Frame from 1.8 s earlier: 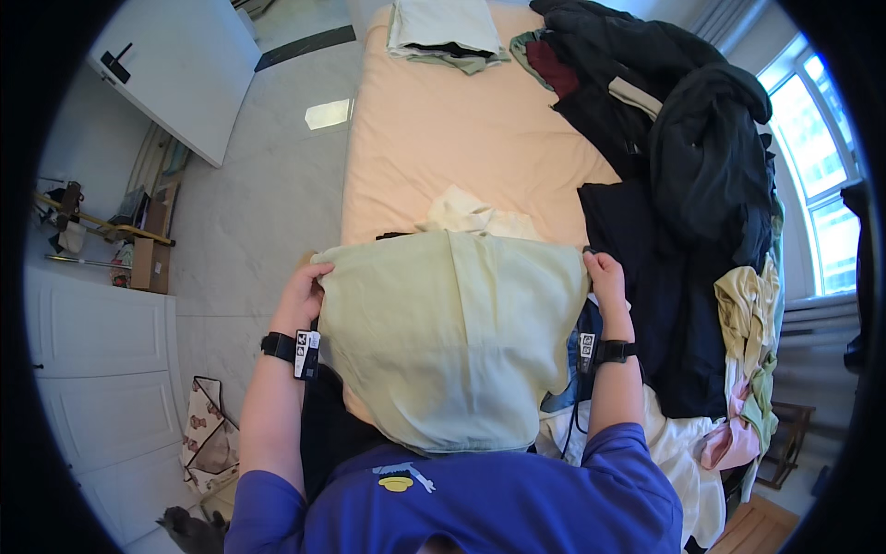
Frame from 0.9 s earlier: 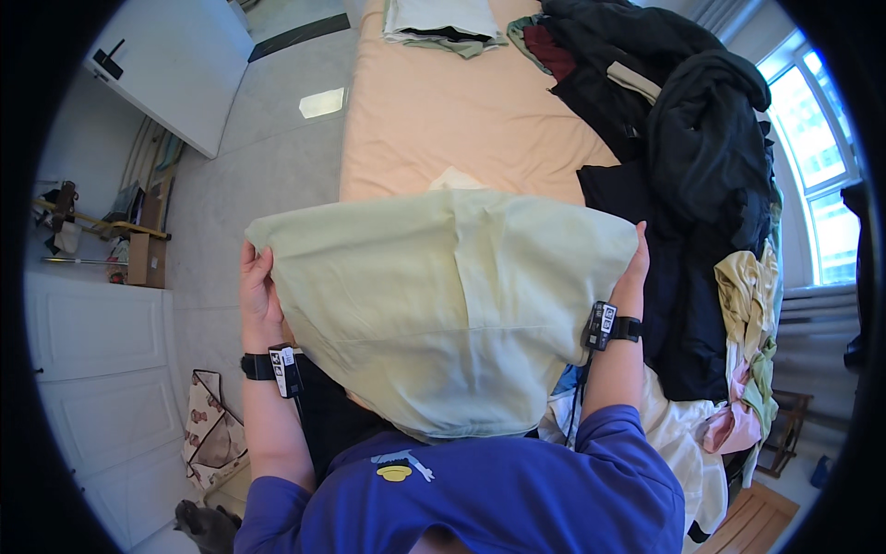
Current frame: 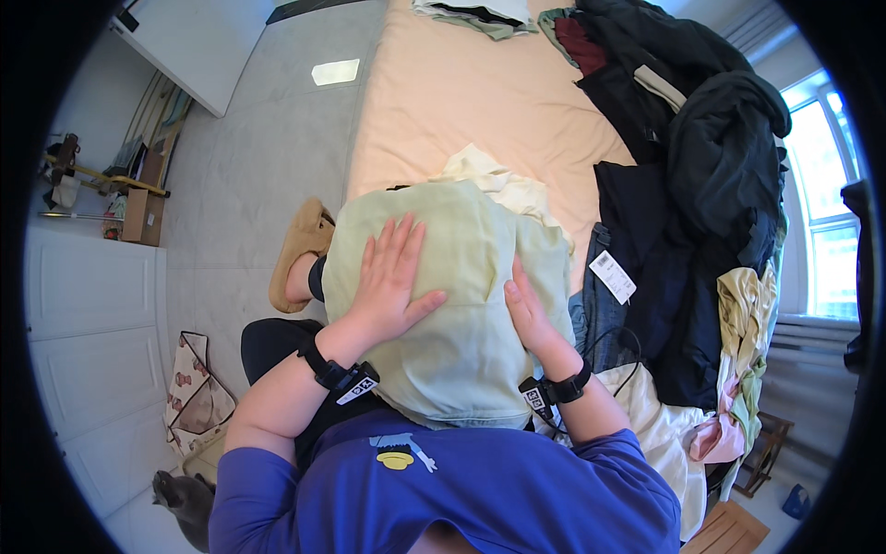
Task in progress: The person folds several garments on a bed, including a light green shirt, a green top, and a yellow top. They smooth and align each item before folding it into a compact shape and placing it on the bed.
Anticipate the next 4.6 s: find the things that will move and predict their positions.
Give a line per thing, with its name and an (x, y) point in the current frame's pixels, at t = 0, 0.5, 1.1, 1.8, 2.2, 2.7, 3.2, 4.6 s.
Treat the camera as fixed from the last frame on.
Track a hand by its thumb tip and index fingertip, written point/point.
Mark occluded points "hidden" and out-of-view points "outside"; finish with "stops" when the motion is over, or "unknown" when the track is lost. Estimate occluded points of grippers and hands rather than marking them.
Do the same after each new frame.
pale sage green garment: (450, 305) (448, 298) (452, 290) (452, 294) (451, 287) (444, 288) (447, 283) (457, 295)
left hand: (446, 296)/(422, 225) (338, 204)/(334, 200) (353, 214)/(352, 219) (328, 201)/(345, 216) (325, 195)/(345, 199) (311, 187)/(326, 187) (295, 189)/(310, 189) (308, 195)/(318, 194)
right hand: (507, 285)/(509, 250) (570, 226)/(572, 203) (595, 219)/(603, 222) (588, 245)/(580, 254) (573, 227)/(568, 234) (574, 219)/(570, 222) (618, 223)/(616, 226) (604, 223)/(597, 212)

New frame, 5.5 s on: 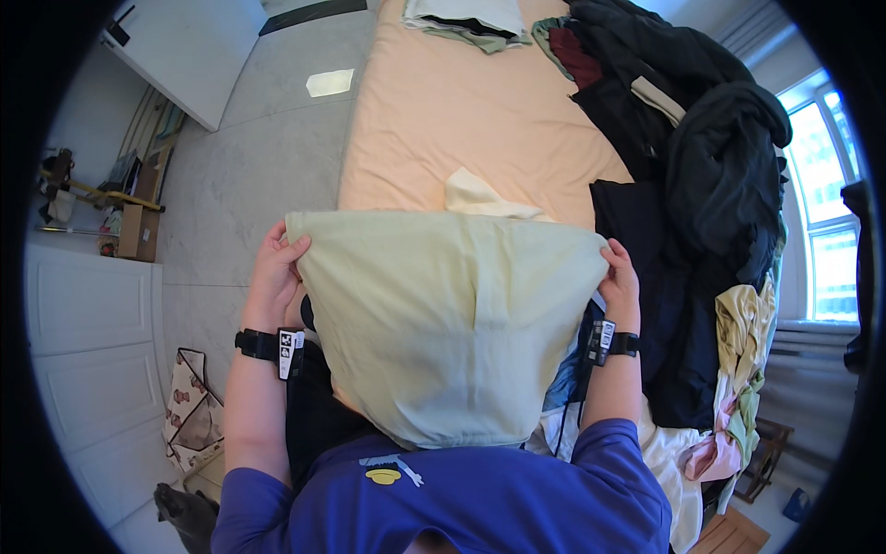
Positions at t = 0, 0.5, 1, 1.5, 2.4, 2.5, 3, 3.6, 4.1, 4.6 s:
pale sage green garment: (443, 321) (443, 326) (433, 331) (435, 337) (476, 359) (452, 368) (385, 365) (411, 355) (440, 330) (438, 326)
left hand: (307, 235)/(303, 218) (323, 327)/(335, 324) (328, 345)/(336, 311) (324, 344)/(329, 304) (510, 362)/(510, 314) (497, 391)/(502, 333) (382, 341)/(408, 317) (403, 339)/(425, 322) (303, 281)/(313, 296) (393, 223)/(399, 226)
right hand: (601, 248)/(606, 237) (566, 349)/(563, 352) (550, 313)/(545, 299) (528, 331)/(527, 314) (636, 366)/(645, 296) (543, 382)/(549, 298) (417, 343)/(421, 300) (493, 337)/(485, 298) (539, 263)/(543, 223) (525, 243)/(518, 245)

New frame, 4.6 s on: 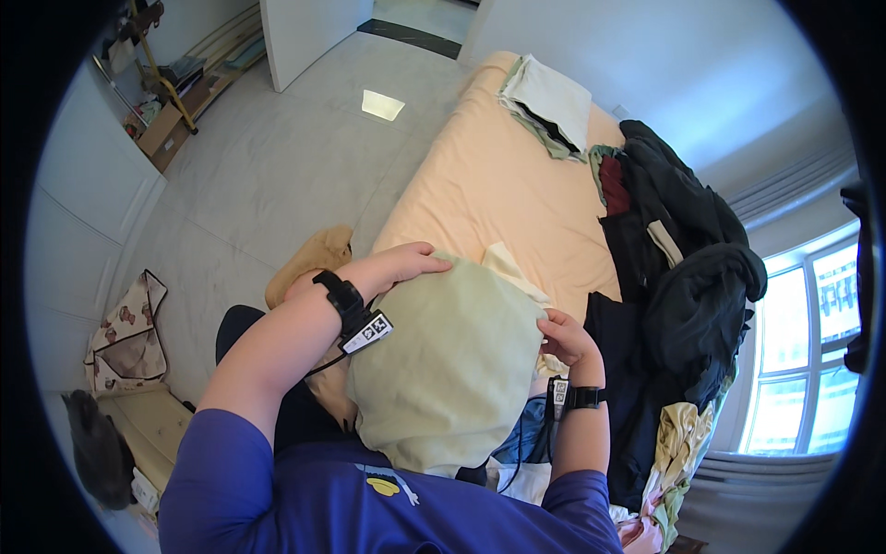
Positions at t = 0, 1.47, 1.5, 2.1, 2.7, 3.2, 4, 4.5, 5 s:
pale sage green garment: (446, 360) (449, 363) (449, 363) (449, 367) (439, 382) (435, 368) (441, 363) (445, 360) (448, 358)
left hand: (451, 262)/(446, 266) (434, 293)/(425, 271) (432, 297)/(422, 275) (428, 332)/(429, 301) (450, 272)/(454, 272) (435, 236)/(438, 243) (441, 253)/(446, 260) (418, 243)/(423, 250) (411, 238)/(416, 246)
right hand: (540, 319)/(530, 319) (561, 346)/(567, 353) (562, 349)/(568, 356) (561, 348)/(565, 356) (466, 350)/(482, 311) (467, 350)/(477, 309) (535, 304)/(527, 300) (554, 304)/(551, 305) (559, 301)/(551, 303)

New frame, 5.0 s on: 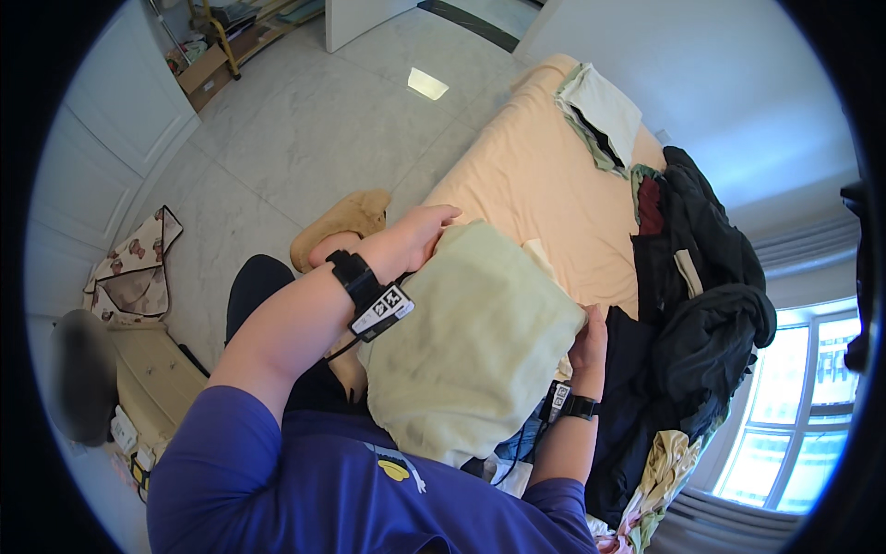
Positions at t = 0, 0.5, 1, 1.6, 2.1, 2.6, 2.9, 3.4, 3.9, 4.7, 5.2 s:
pale sage green garment: (471, 343) (470, 341) (473, 338) (463, 378) (463, 379) (459, 365) (458, 366) (469, 361) (472, 344) (475, 340) (469, 344)
left hand: (458, 217)/(461, 226) (467, 191)/(464, 196) (487, 226)/(487, 229) (494, 325)/(484, 320) (486, 326)/(483, 297) (480, 259)/(473, 251) (498, 260)/(494, 239) (493, 250)/(493, 251) (471, 224)/(469, 227) (472, 216)/(471, 216) (487, 233)/(484, 217)
right hand: (586, 308)/(578, 307) (593, 310)/(582, 304) (561, 335)/(556, 318) (556, 323)/(564, 309) (549, 326)/(554, 326) (518, 327)/(528, 300) (512, 336)/(530, 315) (570, 318)/(570, 307) (576, 318)/(579, 320) (593, 318)/(585, 321) (574, 323)/(596, 308)

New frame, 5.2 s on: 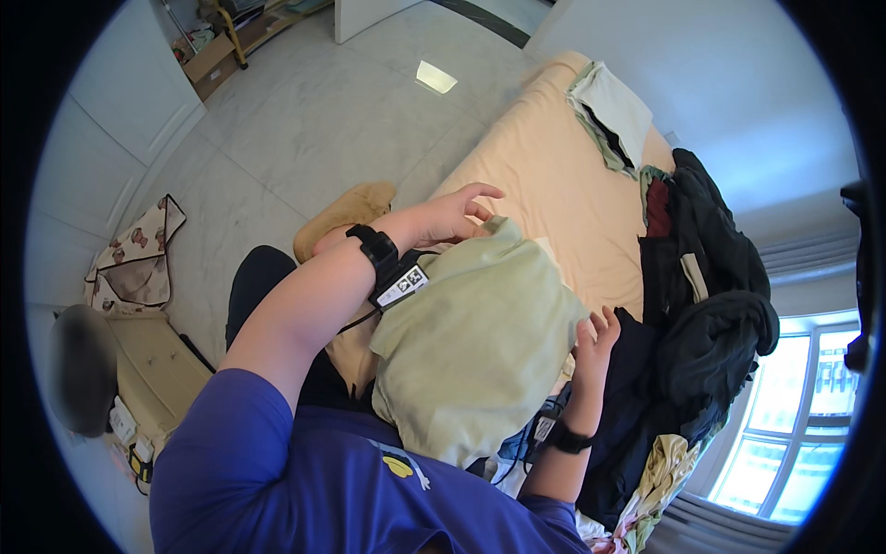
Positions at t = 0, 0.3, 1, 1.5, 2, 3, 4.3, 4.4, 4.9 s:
pale sage green garment: (473, 342) (471, 339) (469, 343) (470, 326) (471, 337) (468, 351) (590, 267) (614, 212) (660, 110)
left hand: (496, 230)/(493, 214) (492, 222)/(486, 217) (462, 280)/(452, 265) (435, 350)/(448, 301) (403, 377)/(419, 361) (445, 313)/(457, 294) (556, 192)/(548, 186) (582, 152)/(580, 142) (635, 64)/(637, 65)
right hand: (580, 324)/(602, 310) (533, 370)/(537, 334) (501, 247)/(498, 233) (525, 227)/(514, 206) (493, 239)/(487, 231) (508, 419)/(518, 393) (646, 281)/(633, 267) (670, 226)/(657, 216) (681, 139)/(689, 136)

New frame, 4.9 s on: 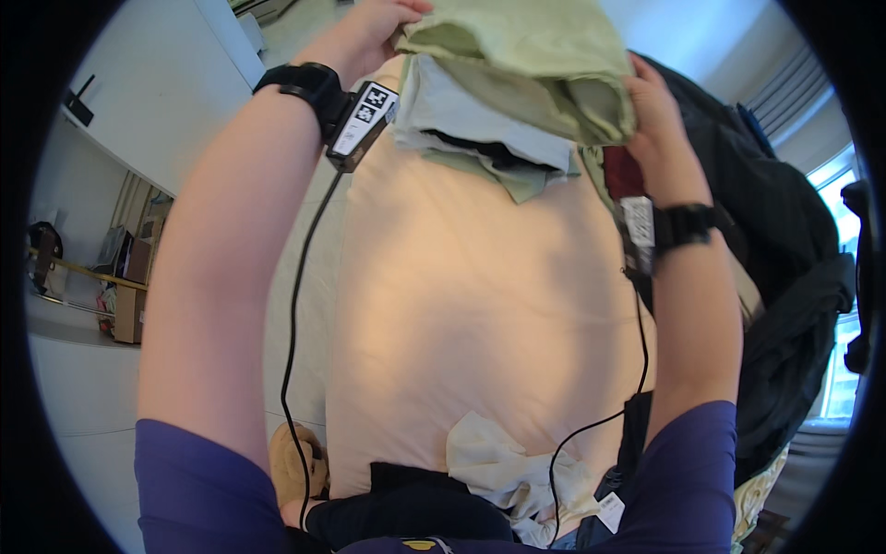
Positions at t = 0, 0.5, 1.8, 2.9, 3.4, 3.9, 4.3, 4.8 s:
pale sage green garment: (526, 55) (487, 109) stops
left hand: (424, 12)/(433, 8) (378, 179)/(383, 180) outside unknown
right hand: (606, 72)/(613, 51) (542, 264)/(547, 223) unknown

